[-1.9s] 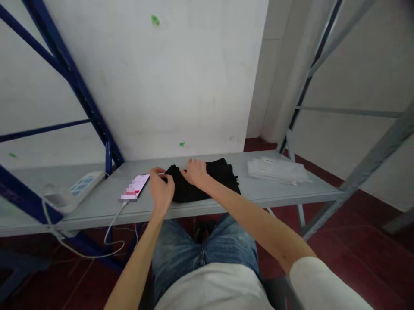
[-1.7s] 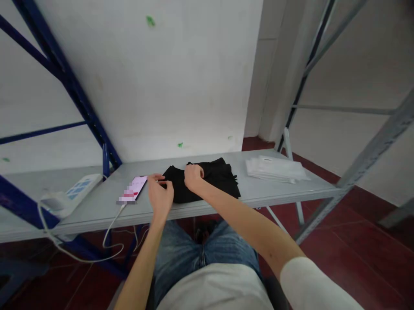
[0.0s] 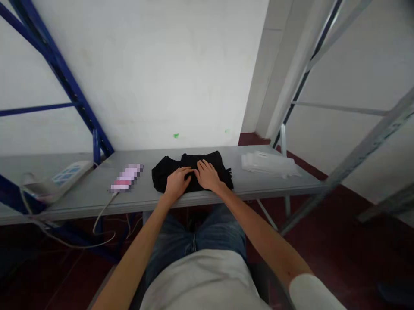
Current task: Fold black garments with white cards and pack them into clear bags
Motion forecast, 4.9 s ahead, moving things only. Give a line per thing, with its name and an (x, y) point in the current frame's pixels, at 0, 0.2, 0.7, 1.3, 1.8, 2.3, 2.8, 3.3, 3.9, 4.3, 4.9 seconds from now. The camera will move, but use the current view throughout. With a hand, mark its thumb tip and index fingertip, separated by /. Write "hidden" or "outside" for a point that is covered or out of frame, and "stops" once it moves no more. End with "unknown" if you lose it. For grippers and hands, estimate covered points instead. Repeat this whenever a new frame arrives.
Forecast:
black garment: (196, 170) (196, 170) (196, 169) (196, 169) (196, 169) (196, 169) hidden hidden hidden hidden (204, 165)
clear plastic bag with label: hidden hidden (270, 162) (258, 164) (201, 170) (192, 164) (195, 166) (191, 167) (190, 164) (177, 163) (179, 164)
left hand: (189, 176)/(195, 171) (190, 176)/(195, 171) (196, 175)/(196, 169) (181, 174)/(182, 166) (185, 178)/(188, 178) (172, 170)/(174, 170) (186, 180)/(187, 179) (181, 178)/(182, 179) (182, 178)/(185, 176) (179, 177)/(184, 175) (179, 175)/(183, 166)
right hand: (195, 171)/(197, 163) (195, 171)/(197, 163) (252, 161)/(251, 154) (249, 159)/(246, 158) (187, 180)/(185, 178) (216, 164)/(214, 164) (218, 164)/(215, 163) (214, 166)/(209, 163) (195, 174)/(194, 173) (184, 174)/(184, 163) (201, 166)/(209, 168)

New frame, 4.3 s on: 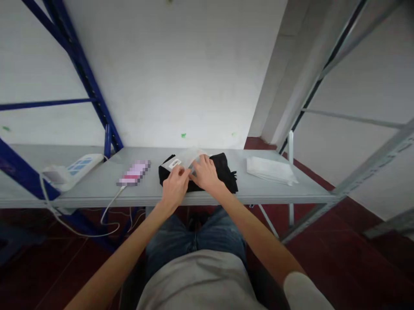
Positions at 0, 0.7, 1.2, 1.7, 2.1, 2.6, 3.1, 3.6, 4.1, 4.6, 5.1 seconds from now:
black garment: hidden (210, 165) (212, 167) (211, 167) (206, 169) (197, 169) (194, 173) (198, 169) (200, 168) stops
clear plastic bag with label: (185, 161) (187, 163) (187, 164) (187, 165) (188, 161) (192, 159) (191, 164) (196, 163) (198, 165) stops
left hand: (186, 175)/(191, 173) (186, 173)/(190, 165) (187, 174)/(190, 165) (187, 174)/(191, 165) (191, 178)/(196, 166) (187, 176)/(195, 165) (190, 178)/(191, 171) (190, 172)/(190, 170) (200, 169)/(203, 167) (202, 172)/(206, 169) (209, 179)/(208, 170)
right hand: (191, 172)/(191, 162) (207, 166)/(214, 169) (218, 164)/(222, 161) (215, 169)/(219, 165) (213, 166)/(217, 162) unknown

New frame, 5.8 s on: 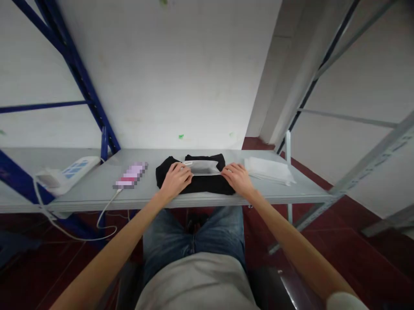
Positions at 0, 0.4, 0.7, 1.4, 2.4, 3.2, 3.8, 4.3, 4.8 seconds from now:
black garment: (202, 169) (204, 169) (202, 166) (200, 161) stops
clear plastic bag with label: (202, 168) (203, 168) (201, 164) (200, 159) stops
left hand: (191, 174)/(191, 177) (187, 178)/(188, 171) (189, 177)/(187, 168) (193, 179)/(191, 166) (192, 183)/(190, 172) stops
right hand: (222, 173)/(221, 174) (224, 174)/(222, 172) (215, 177)/(214, 169) (207, 180)/(205, 170) (205, 184)/(206, 173) stops

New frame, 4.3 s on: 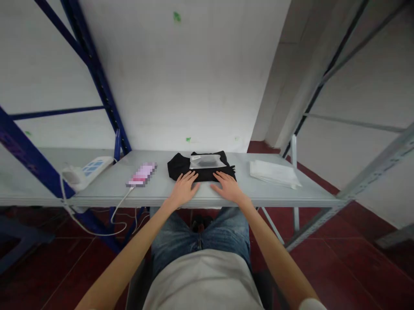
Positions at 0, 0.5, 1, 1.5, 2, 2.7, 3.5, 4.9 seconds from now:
black garment: (208, 162) (208, 162) (208, 162) (208, 162) (208, 162) (208, 162) (208, 162) (219, 161)
clear plastic bag with label: (207, 161) (207, 161) (207, 161) (207, 161) (207, 161) (207, 161) (207, 161) (217, 160)
right hand: (211, 185)/(213, 174) (211, 185)/(213, 174) (211, 185)/(212, 174) (211, 185)/(212, 174) (211, 185)/(213, 174) (211, 185)/(213, 174) (211, 185)/(213, 174) (211, 163)/(211, 158)

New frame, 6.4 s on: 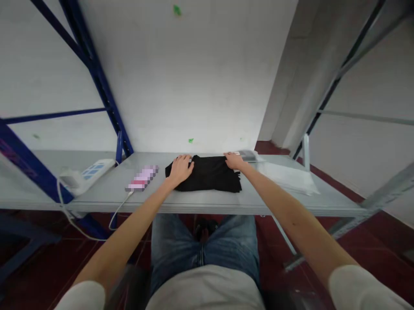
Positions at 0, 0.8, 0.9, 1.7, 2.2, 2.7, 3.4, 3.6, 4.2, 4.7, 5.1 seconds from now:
left hand: (193, 162)/(193, 160) (194, 154)/(197, 148) (192, 155)/(197, 148) (178, 162)/(176, 161) (183, 171)/(187, 165) (175, 190)/(179, 183) (179, 163)/(176, 166) (179, 166)/(173, 169) (175, 166)/(170, 167) (167, 171)/(163, 175) (167, 168)/(164, 172)
right hand: (226, 160)/(223, 155) (229, 157)/(226, 155) (231, 159)/(227, 158) (205, 179)/(203, 171) (211, 185)/(206, 176) (235, 189)/(230, 186) (229, 159)/(228, 161) (228, 163)/(226, 161) (188, 171)/(190, 164) stops

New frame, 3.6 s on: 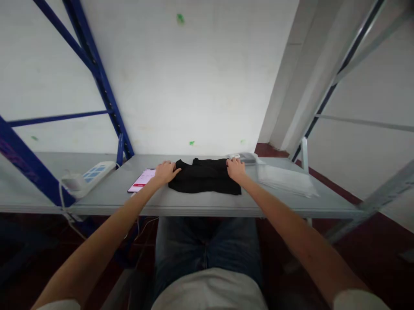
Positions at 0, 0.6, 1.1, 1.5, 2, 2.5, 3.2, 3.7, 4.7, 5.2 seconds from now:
black garment: (204, 172) (203, 173) (202, 174) (203, 174) (205, 172) (215, 170) (213, 170) (200, 168) (208, 171) (205, 177)
left hand: (181, 169)/(175, 171) (177, 169)/(172, 170) (169, 174)/(165, 178) (170, 171)/(166, 175) (180, 158)/(181, 162) (212, 163)/(211, 164) (181, 179)/(182, 175) (205, 177)/(192, 166) (201, 179)/(207, 171) (199, 181)/(204, 176)
right hand: (229, 166)/(227, 164) (190, 173)/(191, 166) (191, 175)/(194, 167) (191, 174)/(194, 167) (192, 174)/(194, 167) (222, 164)/(219, 163) (188, 173)/(196, 167) (199, 164)/(201, 161) (214, 166)/(213, 160) (207, 177)/(209, 169)

